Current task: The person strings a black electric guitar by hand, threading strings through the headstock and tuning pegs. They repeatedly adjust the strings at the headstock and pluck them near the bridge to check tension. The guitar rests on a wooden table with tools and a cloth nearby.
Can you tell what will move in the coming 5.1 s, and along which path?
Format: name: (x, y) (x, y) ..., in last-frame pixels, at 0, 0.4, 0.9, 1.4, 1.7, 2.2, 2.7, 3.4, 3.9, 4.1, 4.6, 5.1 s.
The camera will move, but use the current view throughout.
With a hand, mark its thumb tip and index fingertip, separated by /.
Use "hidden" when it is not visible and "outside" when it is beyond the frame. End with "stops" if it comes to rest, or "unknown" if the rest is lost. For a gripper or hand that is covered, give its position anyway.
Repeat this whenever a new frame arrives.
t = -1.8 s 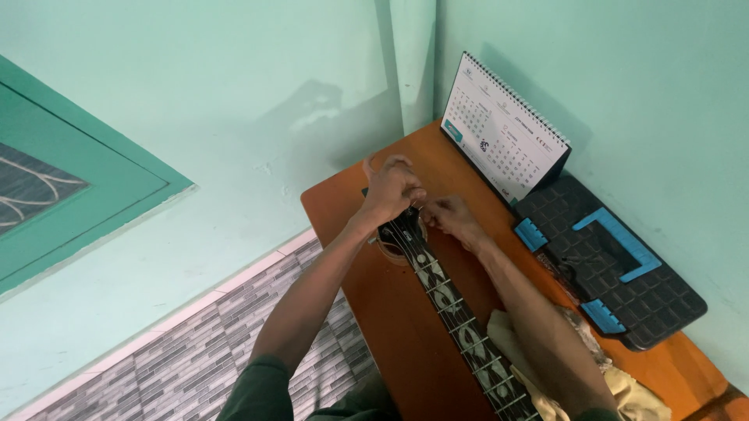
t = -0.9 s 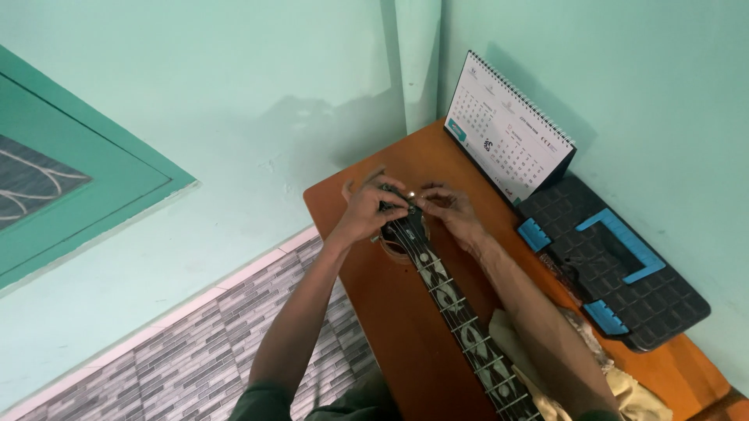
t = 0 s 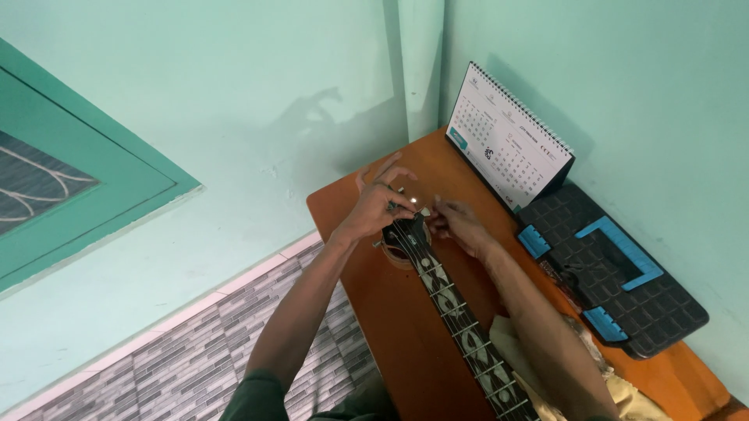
left hand: (422, 214)/(417, 214) (422, 211)/(419, 211) (420, 213)/(417, 213) (421, 213)/(419, 213) (423, 211)/(429, 207) (422, 212)/(425, 208) (421, 211)/(426, 208) (420, 204)/(430, 201) (424, 207)/(429, 210) (427, 210)/(430, 205) (431, 212)/(432, 197) (428, 213)/(430, 203)
right hand: (436, 194)/(430, 212) (424, 218)/(422, 205) (428, 208)/(423, 209) (428, 201)/(425, 213) (426, 209)/(420, 209) (422, 214)/(420, 207) (422, 214)/(423, 210) (422, 206)/(421, 215) (425, 217)/(420, 207) (420, 209)/(420, 213) (418, 211)/(419, 209) (425, 213)/(423, 208)

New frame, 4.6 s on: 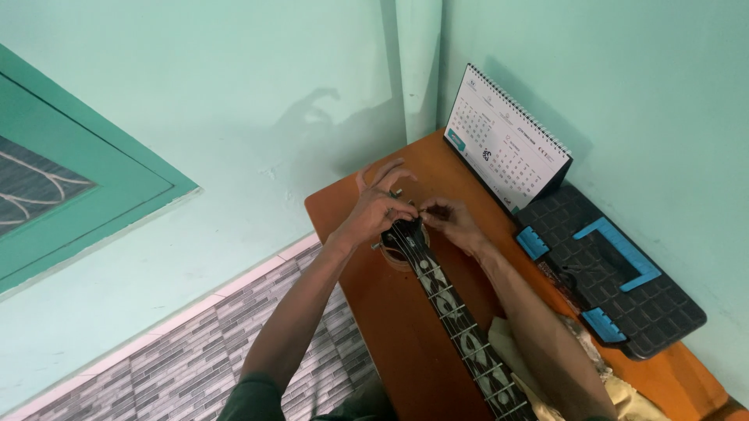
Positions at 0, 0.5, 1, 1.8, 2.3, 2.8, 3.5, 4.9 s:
left hand: (429, 214)/(429, 199) (425, 215)/(427, 205) (417, 209)/(424, 211) (427, 221)/(418, 228) (423, 229)/(419, 233) (406, 204)/(403, 205) (414, 206)/(417, 207) (439, 262)/(439, 261)

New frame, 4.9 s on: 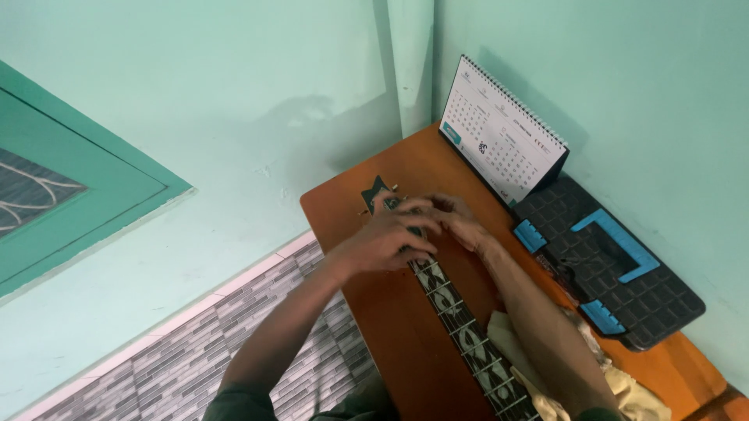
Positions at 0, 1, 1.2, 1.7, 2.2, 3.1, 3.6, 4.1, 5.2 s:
left hand: (435, 256)/(435, 255) (447, 300)/(455, 286) (449, 304)/(458, 288) (451, 300)/(459, 287) (451, 300)/(460, 285) (452, 304)/(458, 287) (451, 305)/(461, 289) (450, 260)/(447, 261) (470, 275)/(457, 273)
right hand: (419, 206)/(409, 198) (413, 199)/(434, 197) (425, 205)/(425, 206) (424, 205)/(424, 200) (424, 195)/(428, 207) (422, 204)/(424, 199) (423, 207)/(424, 203) (427, 212)/(419, 208) (424, 204)/(417, 206)

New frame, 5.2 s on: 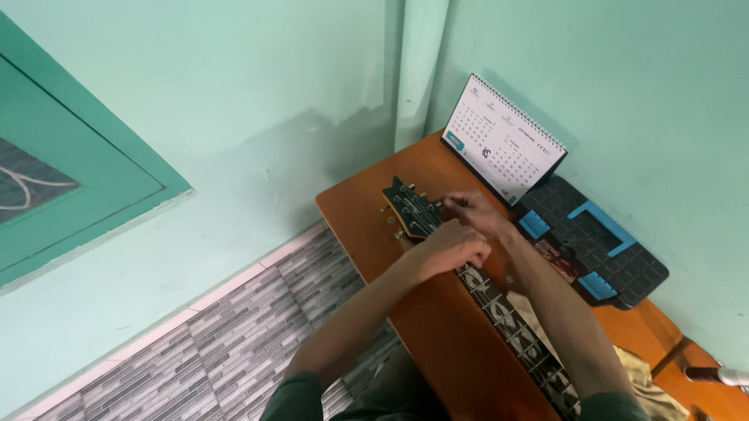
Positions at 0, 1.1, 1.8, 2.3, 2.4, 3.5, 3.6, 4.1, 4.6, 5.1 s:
left hand: (484, 264)/(473, 262) (443, 228)/(451, 225) (490, 284)/(485, 279) (488, 280)/(484, 287) (489, 278)/(486, 287) (541, 353)/(540, 351) (554, 388)/(549, 379) outside outside outside
right hand: (444, 201)/(437, 204) (443, 215)/(438, 204) (437, 203)/(436, 205) (435, 200)/(434, 205) (439, 201)/(441, 206) (518, 280)/(517, 274) (538, 338)/(541, 331) outside outside outside

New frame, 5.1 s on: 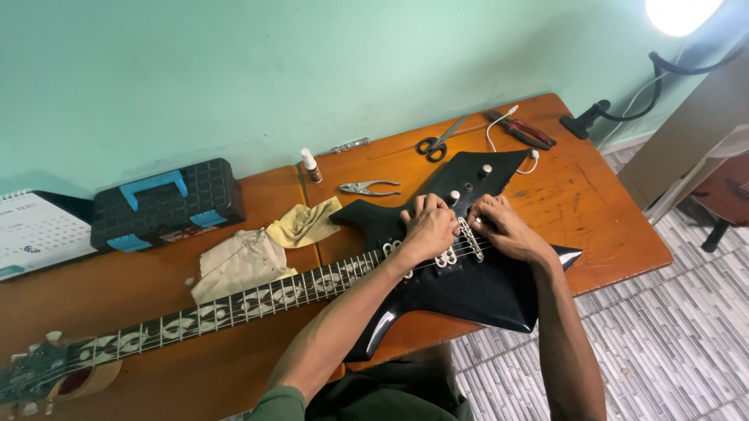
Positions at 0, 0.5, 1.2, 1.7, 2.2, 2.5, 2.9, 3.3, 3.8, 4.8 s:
metal guitar tuning peg: (54, 336) (54, 336) (54, 336) (54, 336) (55, 323) (52, 324) (56, 319) (61, 318) (56, 321) (45, 325)
left hand: (456, 224)/(452, 231) (454, 218)/(454, 227) (450, 226)/(449, 223) (213, 300)/(191, 283) (201, 326)/(157, 304) (188, 324)/(150, 307) (189, 325)/(147, 307) (191, 323)/(147, 306) (186, 324)/(141, 307) (161, 331)/(149, 310)
right hand: (471, 225)/(474, 226) (469, 227)/(473, 226) (474, 222)/(475, 223) (279, 233)/(277, 232) (47, 321)/(103, 315) (66, 325)/(77, 321) (58, 313)/(82, 318) (78, 304)/(61, 321) (75, 323)/(67, 324) (48, 328)/(80, 326)

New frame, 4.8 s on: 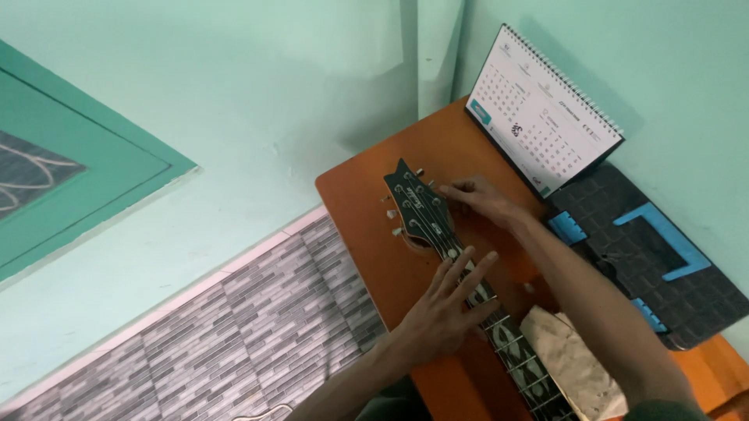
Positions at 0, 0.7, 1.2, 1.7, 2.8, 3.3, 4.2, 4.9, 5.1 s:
left hand: (471, 312)/(496, 305) (470, 315)/(509, 299) (480, 320)/(518, 303) (519, 415)/(534, 365) outside/(583, 412) outside outside outside outside
right hand: (438, 190)/(442, 207) (435, 185)/(440, 206) (450, 197)/(441, 191) (523, 315)/(550, 291) outside outside outside outside outside

